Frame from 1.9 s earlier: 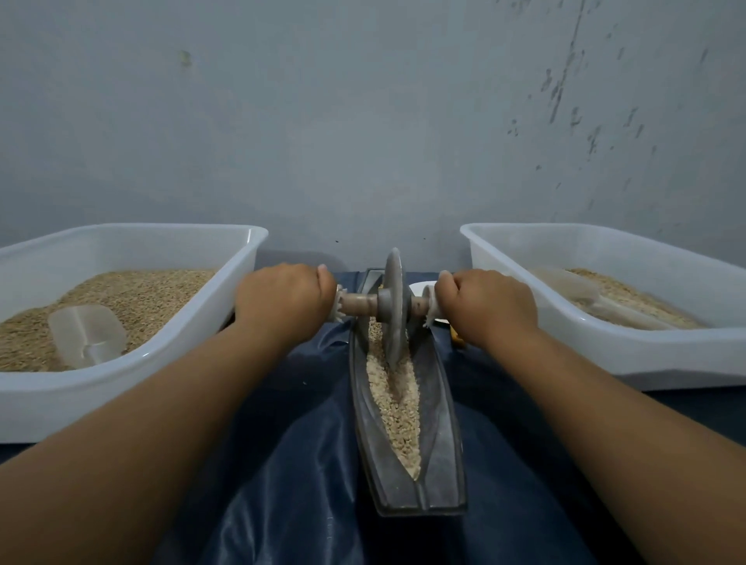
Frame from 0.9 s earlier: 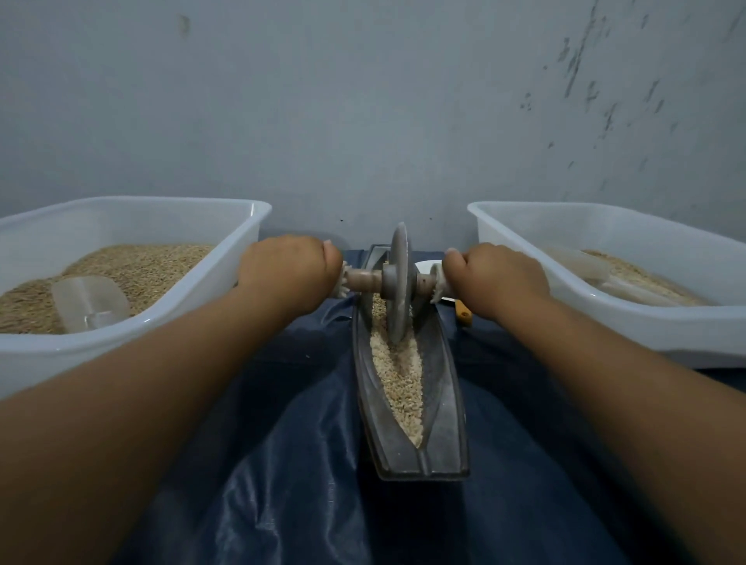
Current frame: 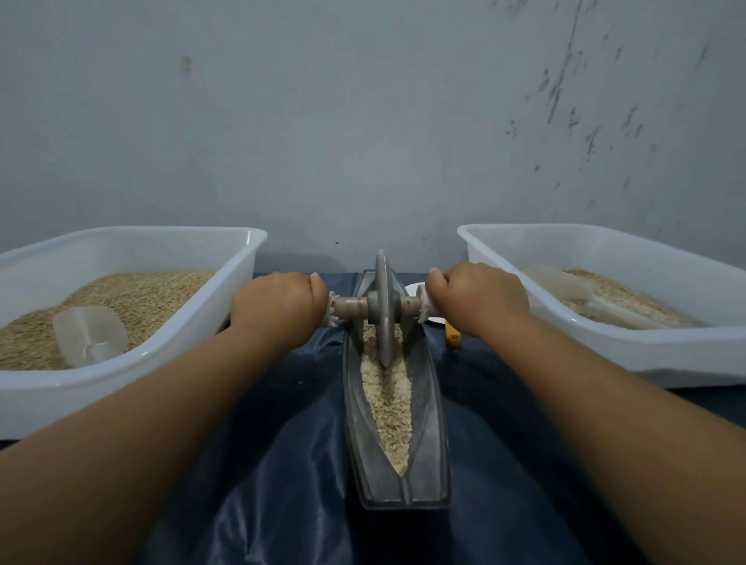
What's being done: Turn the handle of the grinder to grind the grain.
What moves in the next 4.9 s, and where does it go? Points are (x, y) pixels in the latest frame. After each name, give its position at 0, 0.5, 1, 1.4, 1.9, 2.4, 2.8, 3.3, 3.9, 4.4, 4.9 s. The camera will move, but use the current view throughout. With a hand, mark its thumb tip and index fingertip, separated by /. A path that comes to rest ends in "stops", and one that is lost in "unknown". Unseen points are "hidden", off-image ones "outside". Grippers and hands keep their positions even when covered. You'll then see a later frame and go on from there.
metal grinding wheel with wooden handles: (384, 306) (406, 358) (386, 315) (398, 353) (381, 319) (391, 341) (381, 319) (391, 336) (401, 355) (384, 309) (404, 364)
left hand: (301, 303)/(306, 271) (288, 351)/(306, 309) (296, 318)/(304, 287) (299, 346)/(308, 311) (298, 326)/(306, 284) (297, 339)/(308, 302) (295, 328)/(306, 288) (297, 336)/(307, 299) (296, 350)/(303, 322) (298, 305)/(306, 276) (296, 362)/(308, 326)
right hand: (438, 267)/(457, 304) (461, 321)/(490, 363) (442, 275)/(461, 313) (467, 313)/(486, 325) (438, 276)/(458, 313) (450, 296)/(471, 323) (434, 275)/(458, 311) (445, 289)/(468, 326) (455, 311)/(490, 347) (435, 267)/(457, 308) (458, 318)/(474, 357)

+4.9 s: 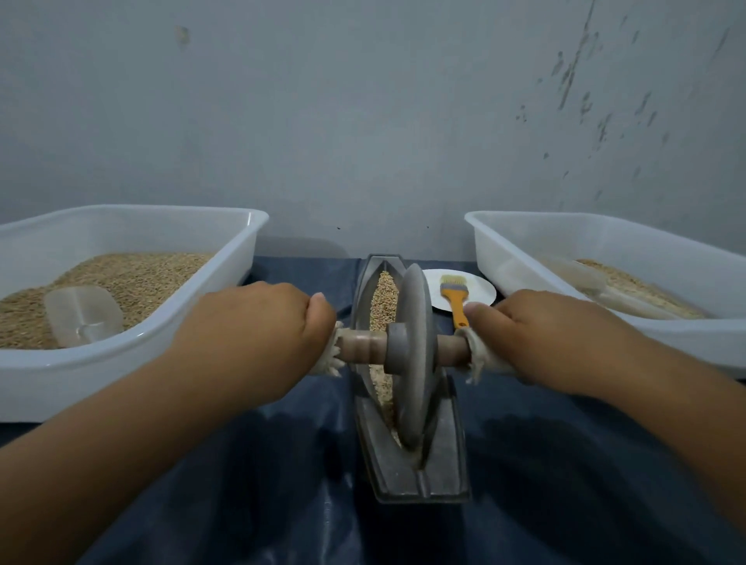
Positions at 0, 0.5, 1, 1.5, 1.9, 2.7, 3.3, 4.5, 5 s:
metal grinding wheel with wooden handles: (414, 351) (401, 298) (404, 324) (393, 320) (397, 314) (407, 334) (405, 341) (400, 317) (397, 322)
left hand: (301, 347)/(314, 310) (318, 286)/(328, 255) (311, 312)/(323, 275) (300, 336)/(313, 291) (309, 312)/(316, 274) (309, 329)/(322, 296) (298, 352)/(316, 299) (309, 312)/(316, 271) (304, 326)/(315, 287)
right hand: (471, 304)/(488, 345) (453, 268)/(470, 305) (464, 287)/(483, 323) (449, 277)/(473, 308) (451, 270)/(478, 306) (461, 289)/(491, 330) (468, 291)/(508, 336) (457, 270)/(481, 314) (454, 276)/(485, 318)

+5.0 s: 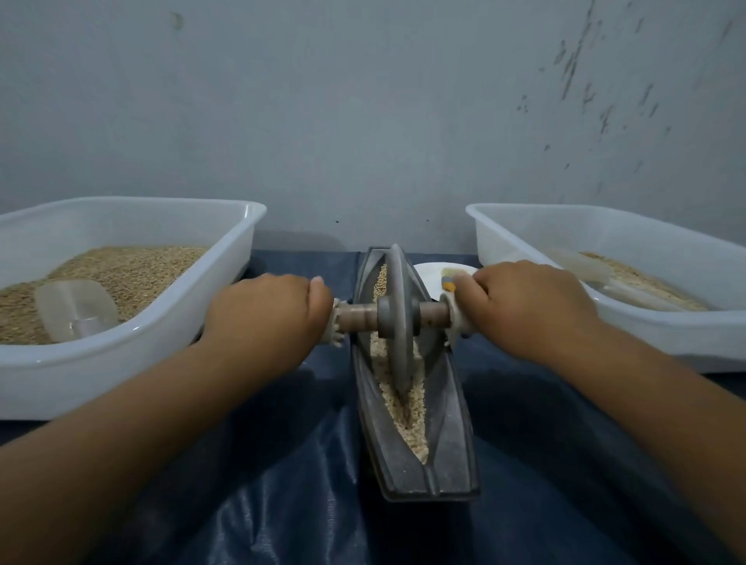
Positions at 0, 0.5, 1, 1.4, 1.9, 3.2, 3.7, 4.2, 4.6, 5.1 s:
metal grinding wheel with wooden handles: (400, 316) (392, 292) (417, 334) (397, 290) (407, 331) (392, 287) (407, 336) (393, 297) (417, 337) (397, 295)
left hand: (304, 320)/(315, 280) (305, 290)/(310, 255) (304, 325)/(321, 285) (305, 282)/(316, 246) (300, 330)/(324, 281) (307, 281)/(316, 246) (302, 333)/(305, 318) (305, 302)/(319, 255) (307, 322)/(315, 306) (307, 302)/(322, 256)
right hand: (458, 268)/(489, 311) (451, 246)/(472, 291) (472, 289)/(510, 336) (455, 248)/(475, 292) (470, 281)/(509, 322) (451, 246)/(473, 287) (471, 283)/(507, 316) (450, 253)/(475, 292) (473, 294)/(505, 339) (455, 255)/(478, 294)

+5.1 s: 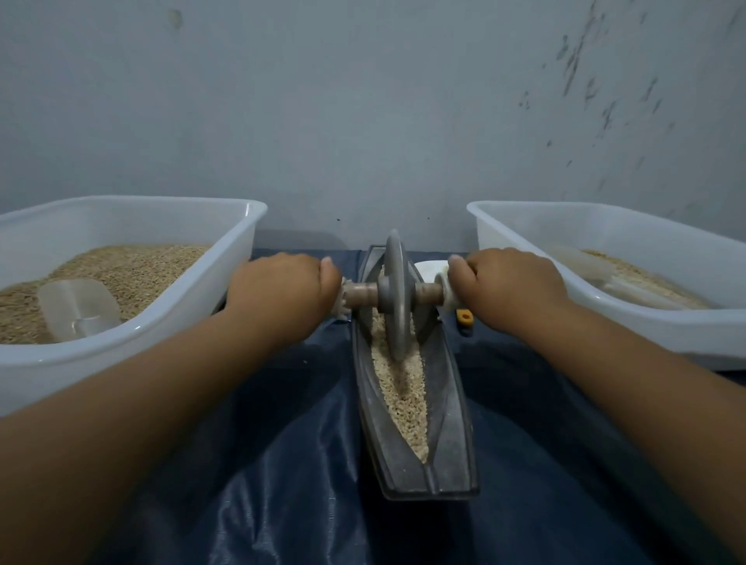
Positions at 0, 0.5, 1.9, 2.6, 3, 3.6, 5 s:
metal grinding wheel with wooden handles: (397, 294) (402, 308) (407, 321) (393, 298) (409, 338) (399, 309) (397, 303)
left hand: (308, 300)/(323, 254) (305, 311)/(317, 271) (306, 322)/(317, 291) (304, 297)/(311, 261) (287, 348)/(306, 297) (300, 308)/(314, 272) (299, 304)/(310, 264)
right hand: (456, 253)/(479, 292) (467, 262)/(488, 302) (464, 276)/(495, 317) (458, 251)/(480, 294) (493, 293)/(510, 307) (467, 272)/(489, 307) (465, 258)/(485, 298)

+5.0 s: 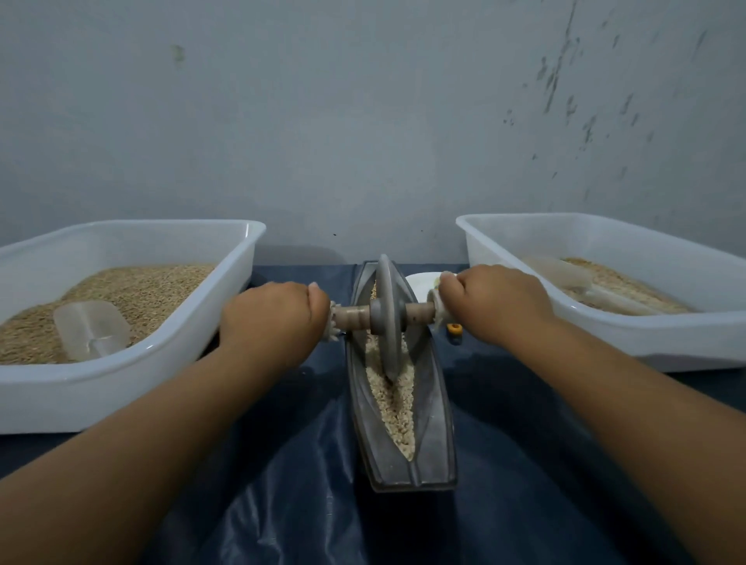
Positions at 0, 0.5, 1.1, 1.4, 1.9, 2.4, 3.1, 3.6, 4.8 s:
metal grinding wheel with wooden handles: (388, 316) (399, 352) (386, 309) (398, 349) (386, 310) (404, 350) (397, 353) (392, 303) (400, 343)
left hand: (297, 319)/(306, 282) (282, 365)/(302, 314) (299, 311)/(306, 278) (274, 373)/(295, 322) (301, 309)/(308, 273) (289, 360)/(306, 309) (260, 389)/(291, 327) (308, 292)/(322, 258) (298, 353)/(310, 313)
right hand: (450, 272)/(470, 309) (465, 296)/(508, 335) (444, 266)/(465, 304) (462, 298)/(493, 332) (444, 264)/(466, 303) (463, 296)/(502, 339) (468, 286)/(496, 321) (443, 269)/(458, 308) (468, 284)/(482, 321)

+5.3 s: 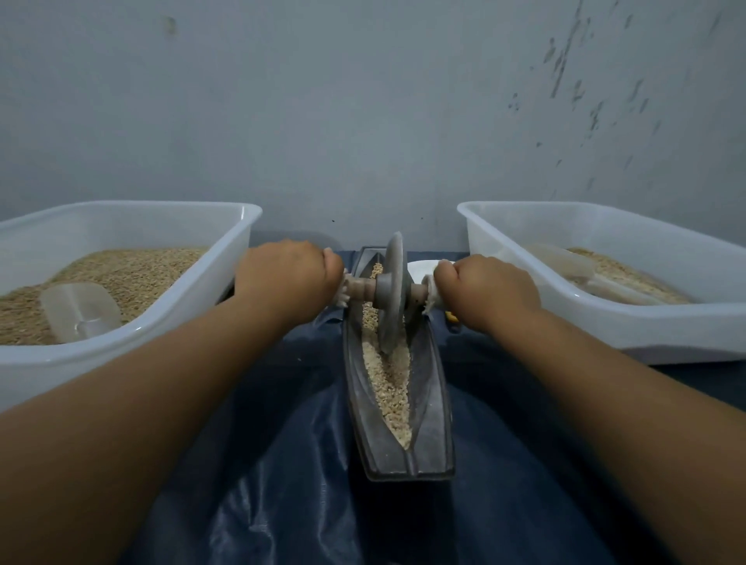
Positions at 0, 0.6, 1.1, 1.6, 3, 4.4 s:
metal grinding wheel with wooden handles: (392, 291) (391, 317) (393, 317) (384, 301) (396, 325) (395, 328)
left hand: (311, 276)/(317, 249) (286, 324)/(290, 299) (294, 316)/(303, 279) (292, 305)/(303, 259) (292, 317)/(300, 278) (283, 330)/(285, 304)
right hand: (453, 267)/(456, 293) (451, 270)/(472, 311) (449, 274)/(473, 312) (442, 252)/(460, 294) (461, 278)/(485, 323) (460, 280)/(483, 323)

